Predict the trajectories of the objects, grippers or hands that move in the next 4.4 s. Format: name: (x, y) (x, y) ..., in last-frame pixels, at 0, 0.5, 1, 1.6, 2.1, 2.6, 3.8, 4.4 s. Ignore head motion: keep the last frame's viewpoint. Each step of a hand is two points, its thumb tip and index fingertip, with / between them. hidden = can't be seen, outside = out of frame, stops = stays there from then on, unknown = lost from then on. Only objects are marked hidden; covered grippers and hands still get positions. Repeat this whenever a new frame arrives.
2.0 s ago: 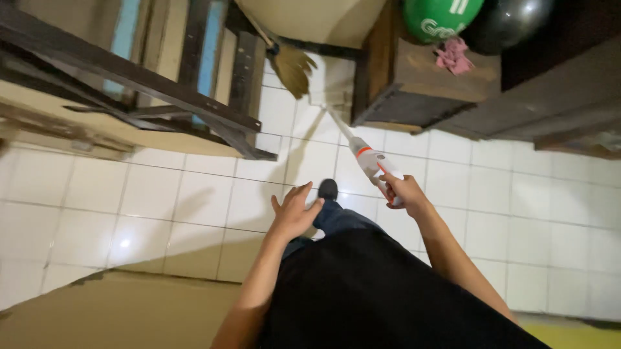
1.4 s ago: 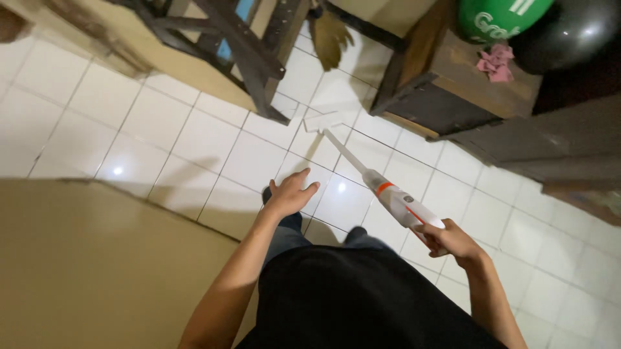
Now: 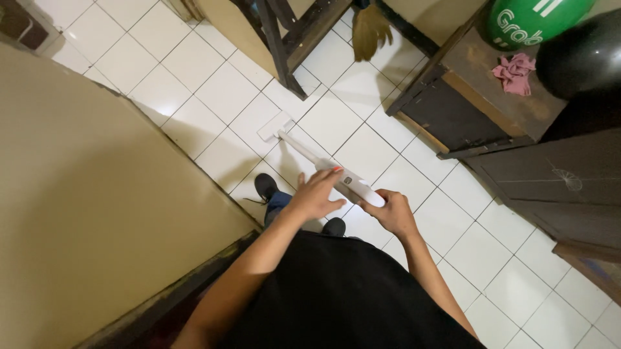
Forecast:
white stick vacuum cleaner with orange ring: (326, 166) (324, 166) (317, 159) (258, 120) (194, 81) (122, 9) outside outside
left hand: (345, 203)/(340, 169) (355, 205)/(359, 183) (346, 199)/(356, 176) (298, 152)/(302, 145) (232, 113)/(234, 105) (141, 41)/(143, 13) outside outside
right hand: (361, 203)/(368, 198) (359, 205)/(365, 201) (354, 198)/(358, 196) (289, 152)/(301, 146) (218, 111)/(231, 107) (148, 26)/(169, 31) outside outside

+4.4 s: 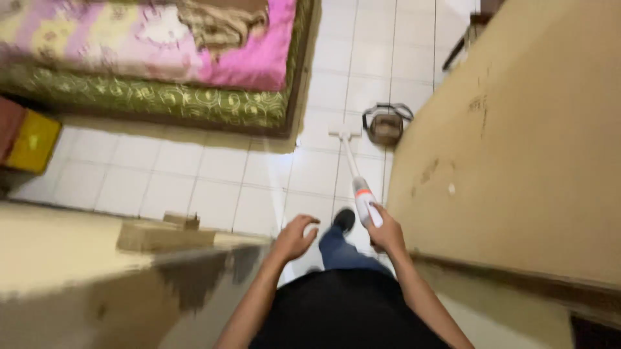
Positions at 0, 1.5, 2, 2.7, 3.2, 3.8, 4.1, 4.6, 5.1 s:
white stick vacuum cleaner with orange ring: (360, 184) outside outside outside outside outside outside outside outside
left hand: (316, 231)/(317, 223) (305, 5)/(302, 5) outside outside outside outside outside outside outside
right hand: (367, 220)/(372, 204) (369, 22)/(369, 12) outside outside outside outside outside outside outside

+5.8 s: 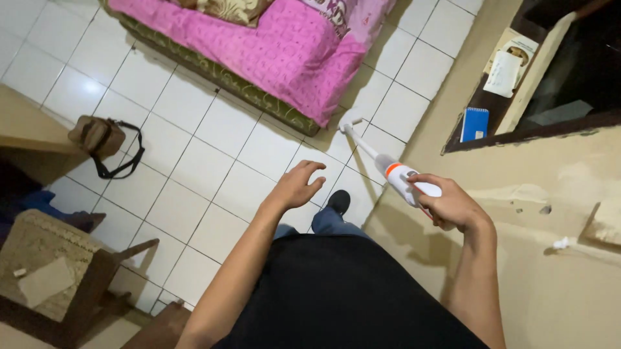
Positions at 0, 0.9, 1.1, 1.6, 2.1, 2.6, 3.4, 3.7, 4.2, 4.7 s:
white stick vacuum cleaner with orange ring: (385, 164) (217, 263) (194, 241) (142, 165) (95, 124) (42, 67) outside outside outside outside
left hand: (322, 182)/(322, 169) (149, 292)/(152, 279) (135, 284)/(138, 272) (87, 229)/(86, 219) (53, 216)/(55, 210) (9, 152)/(10, 148) outside outside outside outside
right hand: (423, 201)/(407, 181) (262, 283)/(252, 268) (239, 256)/(228, 243) (176, 172)/(168, 164) (120, 141)/(118, 131) (71, 72)/(71, 66) outside outside outside outside

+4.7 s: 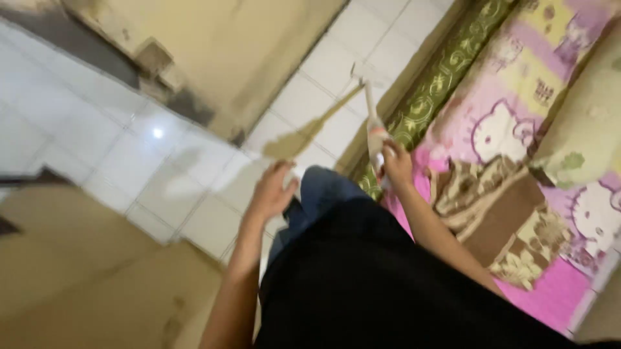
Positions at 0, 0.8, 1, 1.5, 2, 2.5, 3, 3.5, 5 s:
white stick vacuum cleaner with orange ring: (375, 125) outside outside outside outside outside (376, 10) (309, 59) (171, 75)
left hand: (299, 183)/(296, 167) (395, 29)/(388, 11) (427, 5)/outside outside outside (409, 9)/(398, 2) (360, 31)/(353, 27) (294, 44)/(297, 19) (187, 81)/(130, 51)
right hand: (386, 149)/(383, 143) (415, 8)/(413, 10) outside outside outside (431, 7)/outside (362, 46)/(355, 29) (304, 61)/(303, 43) (200, 93)/(210, 57)

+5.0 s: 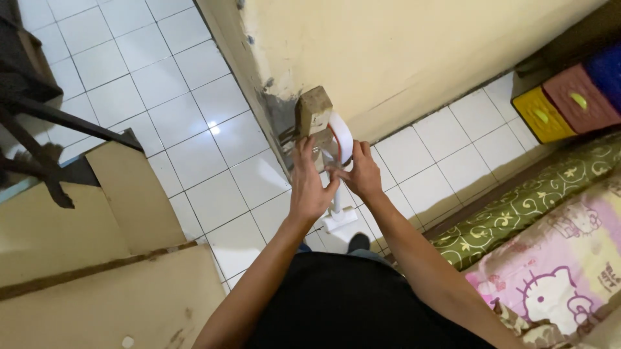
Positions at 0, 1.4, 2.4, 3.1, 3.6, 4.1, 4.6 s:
left hand: (336, 174)/(309, 138) outside outside outside outside outside outside
right hand: (327, 170)/(348, 145) outside/(265, 340) outside outside outside outside outside

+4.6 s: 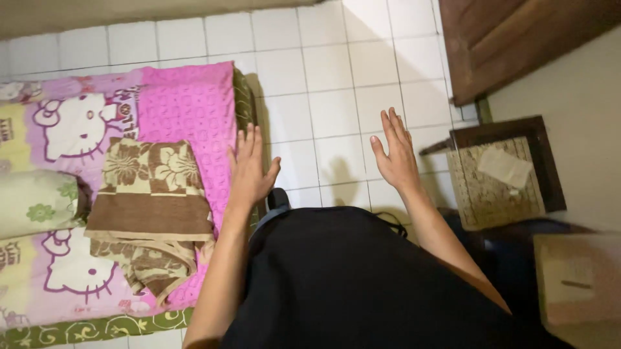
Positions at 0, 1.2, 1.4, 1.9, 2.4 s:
left hand: (277, 160)/(252, 127) (158, 229)/(106, 233) (169, 219)/(120, 218) (185, 189)/(139, 177) (196, 186)/(154, 172)
right hand: (373, 139)/(384, 112) (223, 145)/(214, 115) (228, 146)/(223, 116) (248, 139)/(248, 110) (255, 146)/(255, 118)

